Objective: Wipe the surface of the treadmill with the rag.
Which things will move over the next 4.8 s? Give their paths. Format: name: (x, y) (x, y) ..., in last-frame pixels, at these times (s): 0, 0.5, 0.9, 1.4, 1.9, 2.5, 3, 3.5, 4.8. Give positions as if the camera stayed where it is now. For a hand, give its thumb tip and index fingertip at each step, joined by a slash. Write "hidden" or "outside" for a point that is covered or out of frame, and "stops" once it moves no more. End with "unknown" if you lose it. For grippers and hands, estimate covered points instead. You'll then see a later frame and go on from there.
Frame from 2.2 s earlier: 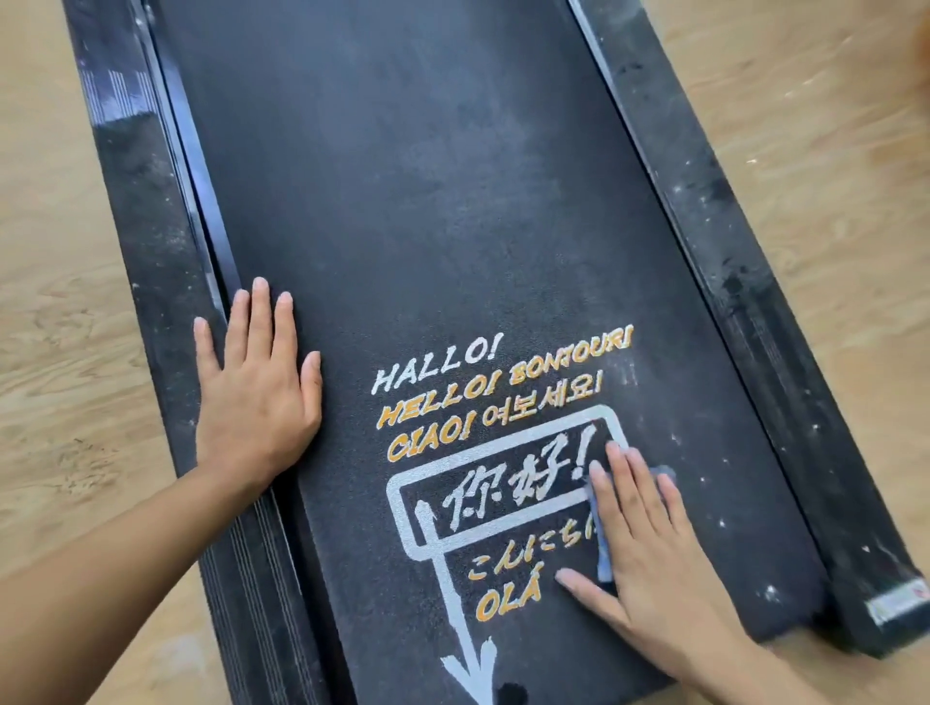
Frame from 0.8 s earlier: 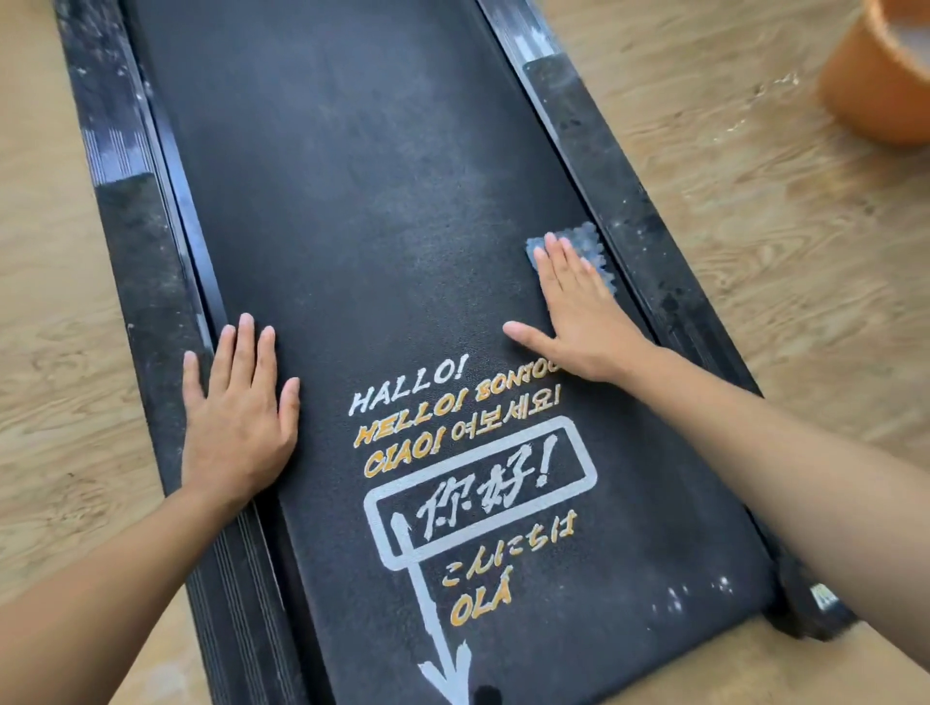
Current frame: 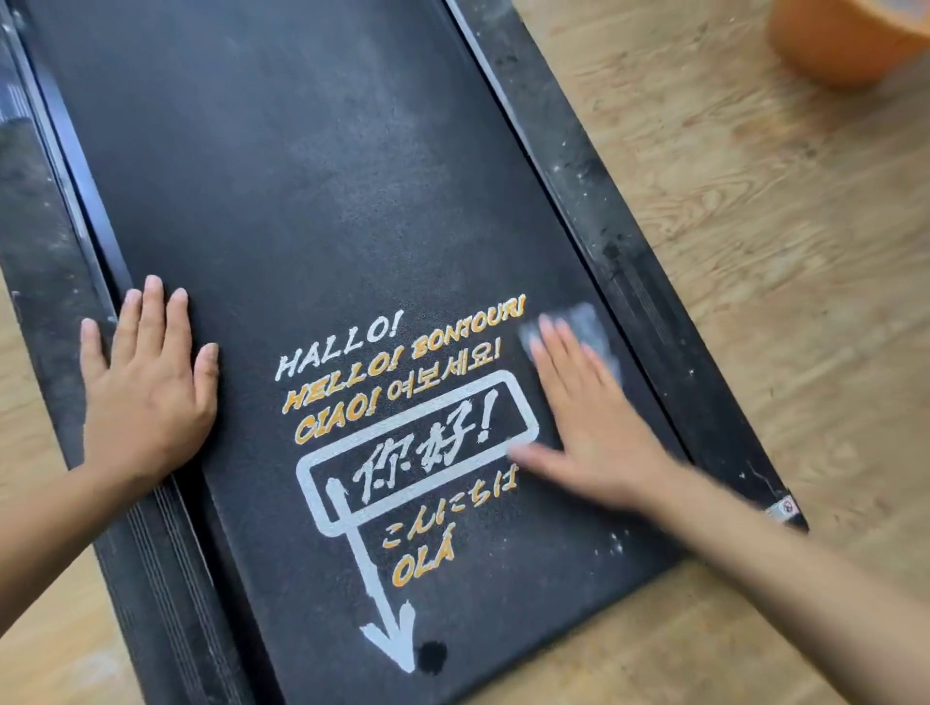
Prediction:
blue striped rag: (573, 353) (504, 208) (538, 385) (500, 226) (490, 192) (272, 242) (501, 205) (182, 373) (485, 296)
left hand: (205, 343)/(166, 291) (213, 345)/(178, 297) (236, 356)/(184, 289) (233, 353)/(181, 289) (234, 354)/(184, 288) (189, 378)/(137, 289) (179, 371)/(122, 292) (111, 360)/(101, 295) (118, 356)/(139, 305)
right hand: (510, 445)/(543, 343) (437, 257)/(475, 184) (552, 397)/(523, 336) (536, 204)/(536, 188) (506, 217)/(492, 174) (210, 287)/(257, 210) (445, 231)/(501, 175) (157, 444)/(157, 359) (405, 319)/(485, 264)

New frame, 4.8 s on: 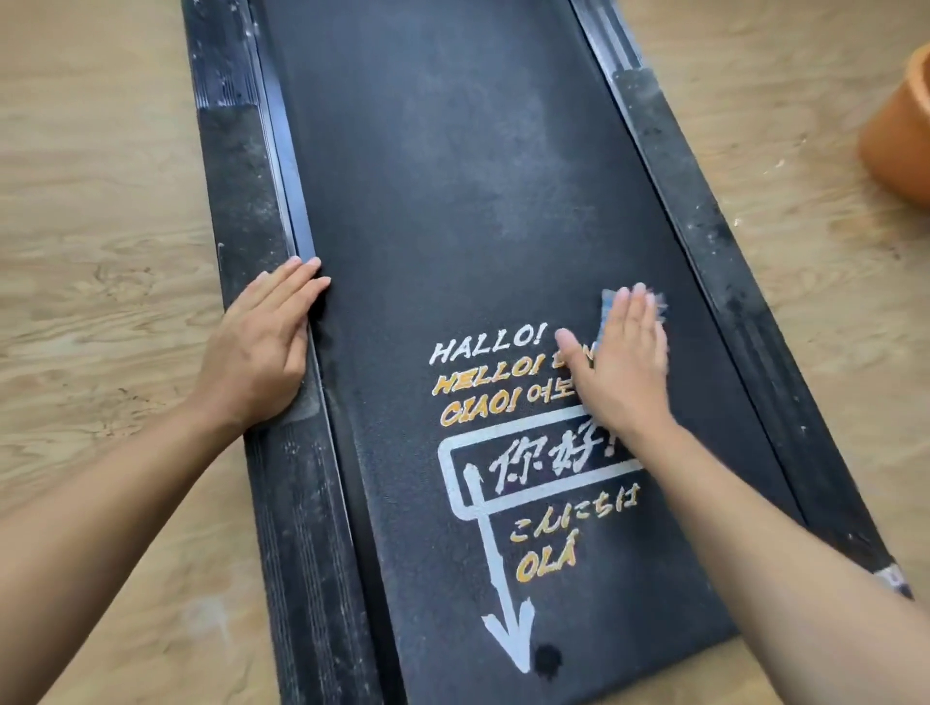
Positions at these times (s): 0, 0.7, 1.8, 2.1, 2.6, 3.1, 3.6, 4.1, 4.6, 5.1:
blue striped rag: (632, 323) (697, 358) (646, 389) (388, 455) (707, 376) (486, 439) (499, 440) (730, 421) (409, 494) (730, 439)
right hand: (560, 329)/(625, 296) (643, 356)/(697, 326) (564, 377)/(635, 343) (299, 544)/(349, 434) (640, 382)/(694, 339) (440, 519)/(468, 416) (420, 501)/(477, 406) (669, 447)/(708, 385) (321, 590)/(367, 478) (689, 449)/(712, 408)

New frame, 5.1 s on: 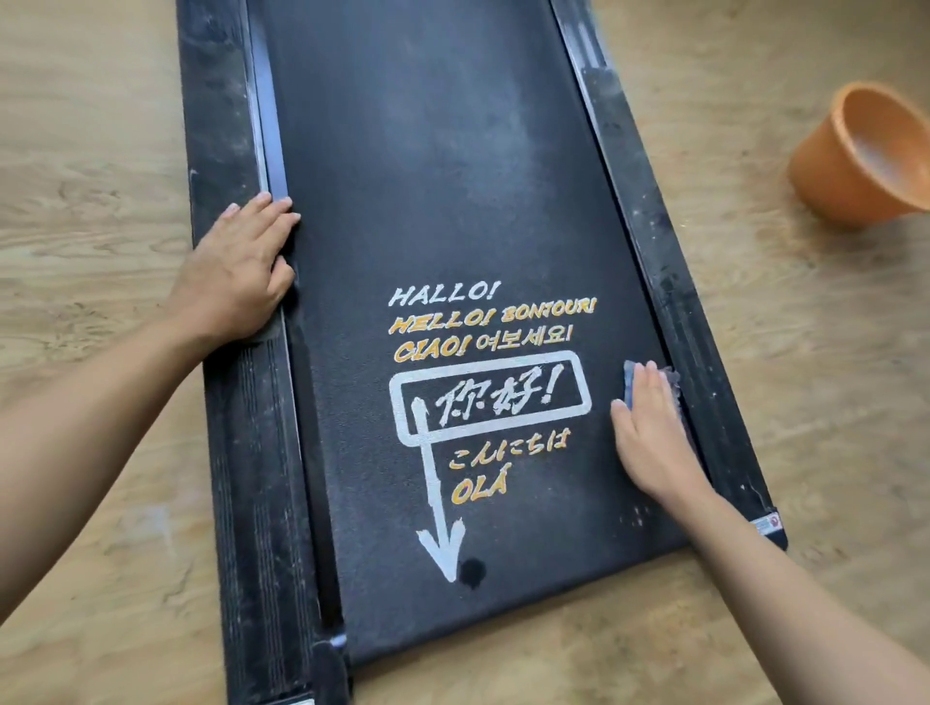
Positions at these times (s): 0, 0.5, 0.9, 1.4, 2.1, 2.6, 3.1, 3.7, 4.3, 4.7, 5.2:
blue striped rag: (651, 395) (593, 368) (458, 357) (395, 397) (370, 406) (412, 415) (403, 423) (376, 376) (371, 412) (381, 421) (360, 392)
left hand: (276, 256)/(283, 214) (278, 273)/(289, 221) (401, 364)/(415, 335) (391, 431)/(384, 387) (346, 407)/(338, 406) (412, 432)/(383, 388) (363, 445)/(387, 444) (354, 381)/(358, 353) (354, 410)/(338, 372) (355, 401)/(343, 388) (309, 351)/(331, 316)
right hand: (615, 401)/(639, 369) (624, 365)/(629, 364) (485, 348)/(481, 347) (403, 372)/(401, 377) (378, 392)/(381, 395) (384, 374)/(384, 376) (401, 418)/(397, 396) (427, 361)/(381, 370) (399, 413)/(398, 358) (357, 426)/(385, 408) (310, 435)/(345, 362)

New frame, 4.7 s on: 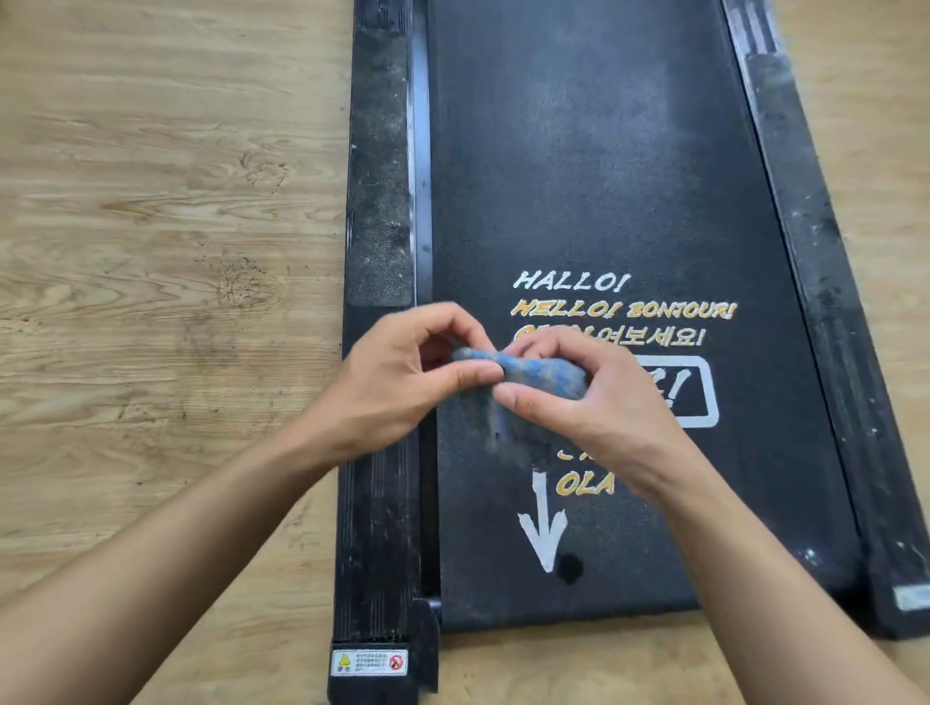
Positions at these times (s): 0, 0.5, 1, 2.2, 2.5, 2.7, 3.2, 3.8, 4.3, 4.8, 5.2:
blue striped rag: (520, 395) (483, 369) (477, 406) (531, 555) (543, 386) (552, 454) (584, 356) (620, 323) (656, 373) (741, 497) (808, 598)
left hand: (498, 371)/(487, 357) (439, 323)/(462, 293) (431, 324)/(460, 290) (434, 313)/(457, 289) (435, 310)/(455, 286) (429, 315)/(453, 281) (470, 335)/(461, 291) (508, 357)/(471, 290) stops
right hand: (498, 396)/(525, 383) (433, 402)/(471, 339) (421, 441)/(469, 373) (461, 590)/(515, 511) (469, 390)/(523, 339) (477, 489)/(524, 419) (514, 367)/(568, 317) (550, 338)/(599, 285) (586, 381)/(635, 329) (666, 522)/(706, 451) (735, 637)/(780, 563)

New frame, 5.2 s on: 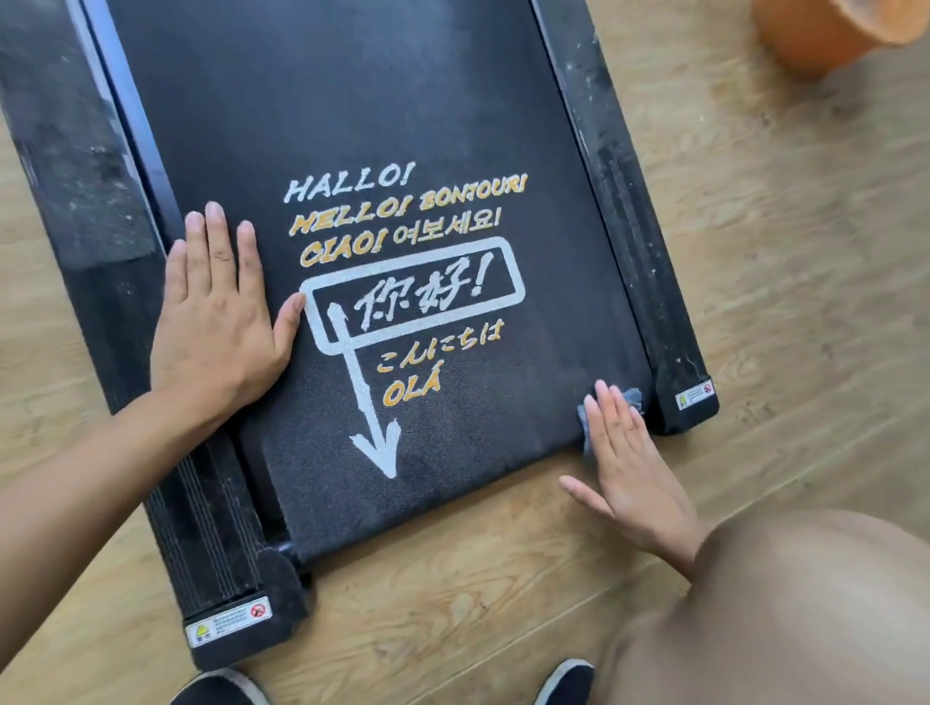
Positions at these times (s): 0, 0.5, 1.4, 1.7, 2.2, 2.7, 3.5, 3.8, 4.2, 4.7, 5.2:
blue striped rag: (610, 420) (608, 322) (600, 306) (597, 303) (595, 291) (289, 387) (254, 330) (562, 283) (371, 367) (608, 341) (310, 467)
left hand: (293, 289)/(229, 220) (294, 288)/(232, 220) (270, 282)/(227, 222) (225, 262)/(226, 221) (205, 271)/(211, 206) (170, 273)/(198, 212) (144, 242)/(155, 194) (159, 247)/(177, 206) (163, 248)/(179, 211) (165, 251)/(186, 215) (179, 260)/(171, 196)
right hand: (561, 469)/(592, 399) (560, 363)/(593, 295) (620, 362)/(603, 332) (563, 337)/(583, 275) (559, 330)/(577, 258) (225, 450)/(236, 363) (181, 389)/(196, 297) (505, 309)/(548, 255) (285, 430)/(344, 335) (551, 352)/(609, 312) (248, 565)/(286, 441)

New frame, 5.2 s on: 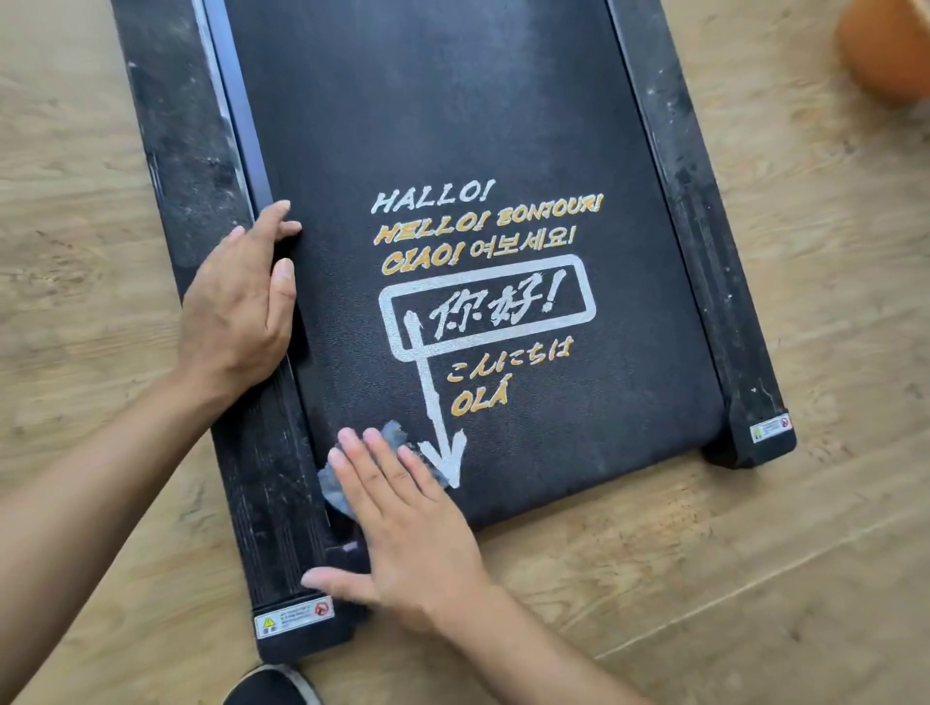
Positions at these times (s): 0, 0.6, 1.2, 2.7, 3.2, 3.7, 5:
blue striped rag: (378, 472) (522, 447) (681, 423) (381, 58) outside outside outside
left hand: (281, 264)/(279, 206) (291, 261)/(288, 210) (290, 263)/(292, 221) outside outside outside outside
right hand: (315, 565)/(357, 444) (432, 482)/(512, 409) (625, 436)/(679, 391) (338, 75)/(352, 37) outside outside outside

